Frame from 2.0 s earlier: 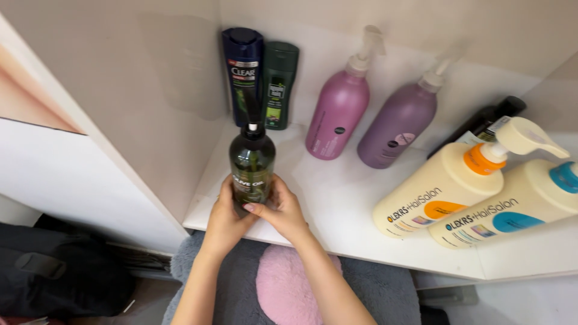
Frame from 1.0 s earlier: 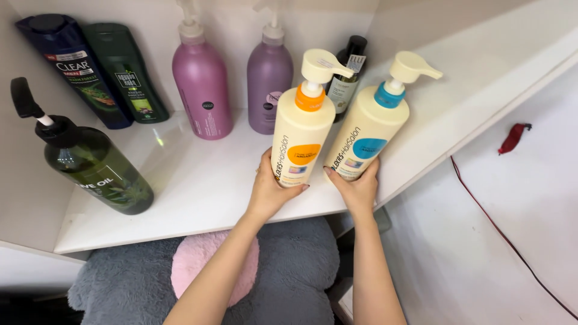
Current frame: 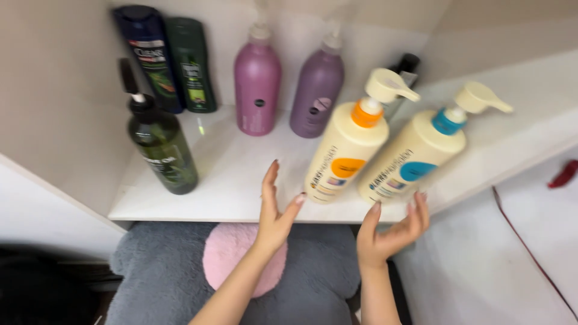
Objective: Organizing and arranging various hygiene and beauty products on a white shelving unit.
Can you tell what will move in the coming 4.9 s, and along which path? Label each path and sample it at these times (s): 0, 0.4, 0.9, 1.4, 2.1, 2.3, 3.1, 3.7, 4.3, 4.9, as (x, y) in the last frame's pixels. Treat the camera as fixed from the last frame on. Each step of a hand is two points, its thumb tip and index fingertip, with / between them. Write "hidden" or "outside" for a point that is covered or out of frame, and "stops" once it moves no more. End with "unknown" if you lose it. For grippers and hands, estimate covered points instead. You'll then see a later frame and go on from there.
olive oil pump bottle: (163, 150) (163, 150) (163, 150) (163, 150) (163, 150) (163, 150) (158, 147) (150, 149) (150, 150) (145, 150)
pink pump bottle: (257, 88) (257, 88) (261, 100) (254, 97) (261, 98) (261, 98) (265, 93) stops
purple pump bottle: (317, 93) (317, 93) (322, 107) (320, 103) (314, 102) (317, 104) stops
dark green shampoo bottle: (192, 66) (192, 66) (192, 66) (192, 66) (192, 66) (192, 66) (192, 66) (192, 66) (192, 66) (201, 75)
left hand: (306, 198)/(275, 163) (273, 149)/(238, 128) (278, 141)/(241, 112) (270, 136)/(234, 108) (277, 142)/(241, 110) (276, 142)/(239, 110) (178, 175)/(150, 154) (186, 183)/(158, 157) (194, 190)/(161, 166) (195, 191)/(161, 167)
right hand: (364, 201)/(405, 196) (275, 147)/(299, 133) (295, 129)/(337, 128) (291, 122)/(335, 125) (290, 128)/(332, 123) (293, 128)/(336, 127) (169, 187)/(200, 141) (163, 189)/(192, 153) (212, 123)/(236, 95) (222, 114)/(234, 103)

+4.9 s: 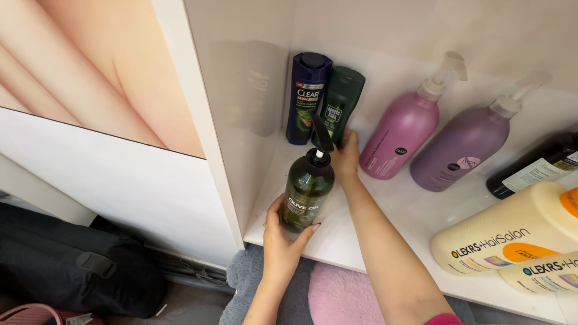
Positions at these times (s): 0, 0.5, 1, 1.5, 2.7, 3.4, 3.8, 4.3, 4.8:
olive oil pump bottle: (307, 191) (302, 188) (300, 200) (298, 256) stops
dark green shampoo bottle: (339, 106) (359, 162) (361, 200) (352, 230) stops
left hand: (316, 226)/(283, 195) (313, 220)/(279, 186) (308, 219)/(277, 183) (307, 232)/(268, 206) unknown
right hand: (328, 139)/(341, 129) (343, 190)/(351, 173) (341, 224)/(348, 204) (358, 242)/(385, 210) unknown

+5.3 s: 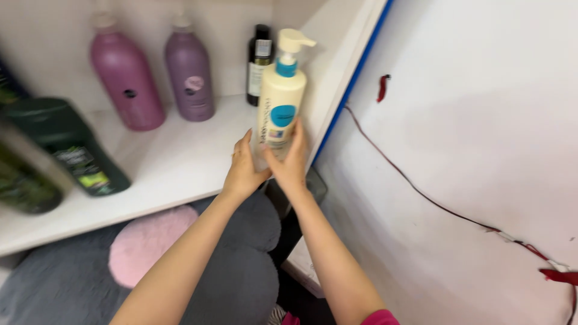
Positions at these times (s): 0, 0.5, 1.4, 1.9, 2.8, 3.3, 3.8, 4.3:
cream pump bottle with blue collar: (279, 113) (276, 113) hidden hidden hidden outside hidden hidden
dark brown cosmetic tube: hidden hidden hidden hidden hidden hidden (239, 106) (238, 119)
left hand: (273, 168)/(249, 127) (274, 152)/(253, 128) unknown
right hand: (266, 143)/(302, 116) (260, 150)/(284, 130) unknown

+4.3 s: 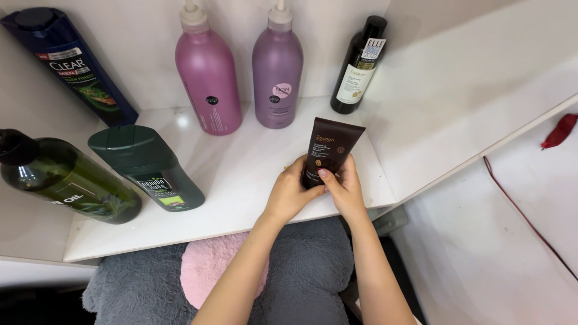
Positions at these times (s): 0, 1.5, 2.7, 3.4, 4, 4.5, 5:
dark brown cosmetic tube: (329, 151) (327, 222) stops
white Ogatic box: hidden (384, 309) (300, 265) (248, 253) (313, 248) hidden hidden
left hand: (327, 189)/(312, 156) (385, 291)/(402, 259) (255, 232)/(251, 201) (165, 238)/(191, 204) (230, 302)/(185, 181) unknown
right hand: (321, 170)/(329, 150) outside/(401, 270) (355, 252)/(359, 201) (300, 232)/(292, 201) (410, 232)/(392, 161) unknown

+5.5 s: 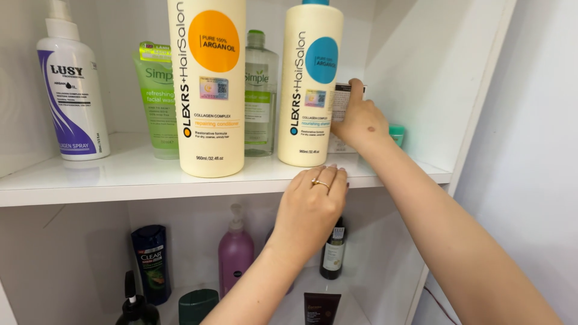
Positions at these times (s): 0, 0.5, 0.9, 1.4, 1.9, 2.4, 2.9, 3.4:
white Ogatic box: (342, 116) (344, 117) (348, 112) (357, 108) hidden hidden hidden hidden
small green jar: (396, 136) (396, 136) (396, 136) (381, 139) (397, 222) (348, 306) (346, 296) (342, 296)
left hand: (337, 190)/(340, 172) (327, 196)/(333, 171) (327, 186)/(328, 166) (333, 180)/(331, 161) (308, 277)/(303, 244) outside/(321, 315) outside/(326, 302) outside/(326, 304)
right hand: (321, 122)/(356, 79) (327, 127)/(366, 86) (346, 122)/(388, 85) (370, 142)/(383, 119) (403, 232)/(430, 199) (336, 321)/(365, 295) (335, 317)/(360, 291) (336, 314)/(354, 291)

